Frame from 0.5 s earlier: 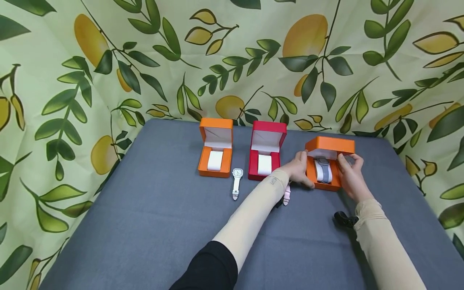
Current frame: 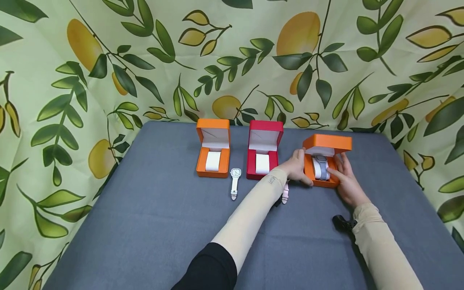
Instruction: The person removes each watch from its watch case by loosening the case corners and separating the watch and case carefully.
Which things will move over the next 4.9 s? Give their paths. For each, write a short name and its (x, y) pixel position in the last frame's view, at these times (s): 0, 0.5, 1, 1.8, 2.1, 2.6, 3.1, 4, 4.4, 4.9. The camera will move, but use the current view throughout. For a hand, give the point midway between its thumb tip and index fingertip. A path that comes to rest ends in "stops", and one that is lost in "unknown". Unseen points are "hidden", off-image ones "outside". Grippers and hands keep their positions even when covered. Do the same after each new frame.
gray-blue wristwatch: (322, 168) (322, 167) (322, 166) (323, 164) (323, 163) (329, 164) (329, 166) (328, 165) (332, 164) (329, 159)
left hand: (314, 166) (319, 170) (322, 165) (324, 166) (324, 165) (325, 165) (327, 164) (326, 164) (327, 163) (327, 158)
right hand: (340, 158) (332, 163) (330, 165) (332, 167) (332, 166) (336, 166) (341, 164) (339, 159) (336, 164) (336, 160)

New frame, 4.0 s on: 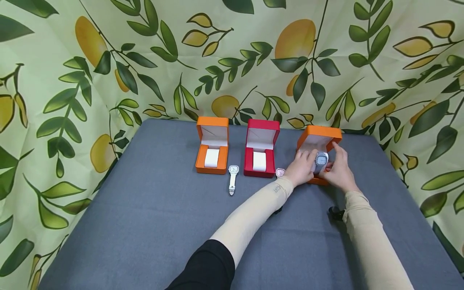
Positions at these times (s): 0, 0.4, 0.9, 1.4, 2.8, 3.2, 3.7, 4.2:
gray-blue wristwatch: (321, 161) (325, 160) (322, 156) (317, 157) (303, 169) stops
white watch cushion: (317, 163) (319, 161) (317, 159) (313, 161) (295, 173) (293, 174) stops
left hand: (319, 162) (320, 161) (320, 156) (315, 159) (299, 174) (296, 174) stops
right hand: (332, 158) (329, 162) (328, 157) (325, 160) (305, 167) stops

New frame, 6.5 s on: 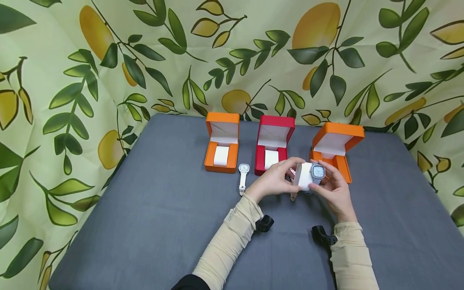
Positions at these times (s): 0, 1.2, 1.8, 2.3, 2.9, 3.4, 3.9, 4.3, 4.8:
gray-blue wristwatch: (318, 173) (319, 174) (325, 170) (325, 172) (350, 172) (358, 176) (360, 182) (360, 186) (361, 187)
white watch cushion: (304, 176) (305, 178) (307, 177) (306, 177) (307, 177) (307, 178) (308, 179) (309, 181) (312, 186)
right hand: (318, 174) (320, 174) (330, 168) (333, 168) (357, 168) (366, 174) (369, 180) (370, 185) (375, 186)

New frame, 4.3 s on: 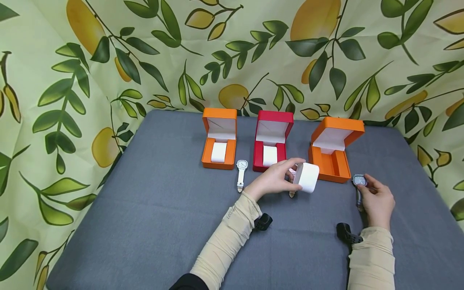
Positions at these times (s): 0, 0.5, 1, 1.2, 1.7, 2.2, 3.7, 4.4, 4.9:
white watch cushion: (307, 177) (311, 183) (314, 186) (314, 186) (317, 180) (328, 165) (336, 160) (334, 161) (333, 161)
left hand: (307, 176) (311, 181) (314, 184) (315, 185) (318, 179) (328, 164) (336, 156) (334, 156) (333, 158)
right hand: (370, 181) (375, 182) (377, 182) (380, 181) (386, 163) (345, 165) (350, 156) (347, 157) (343, 158)

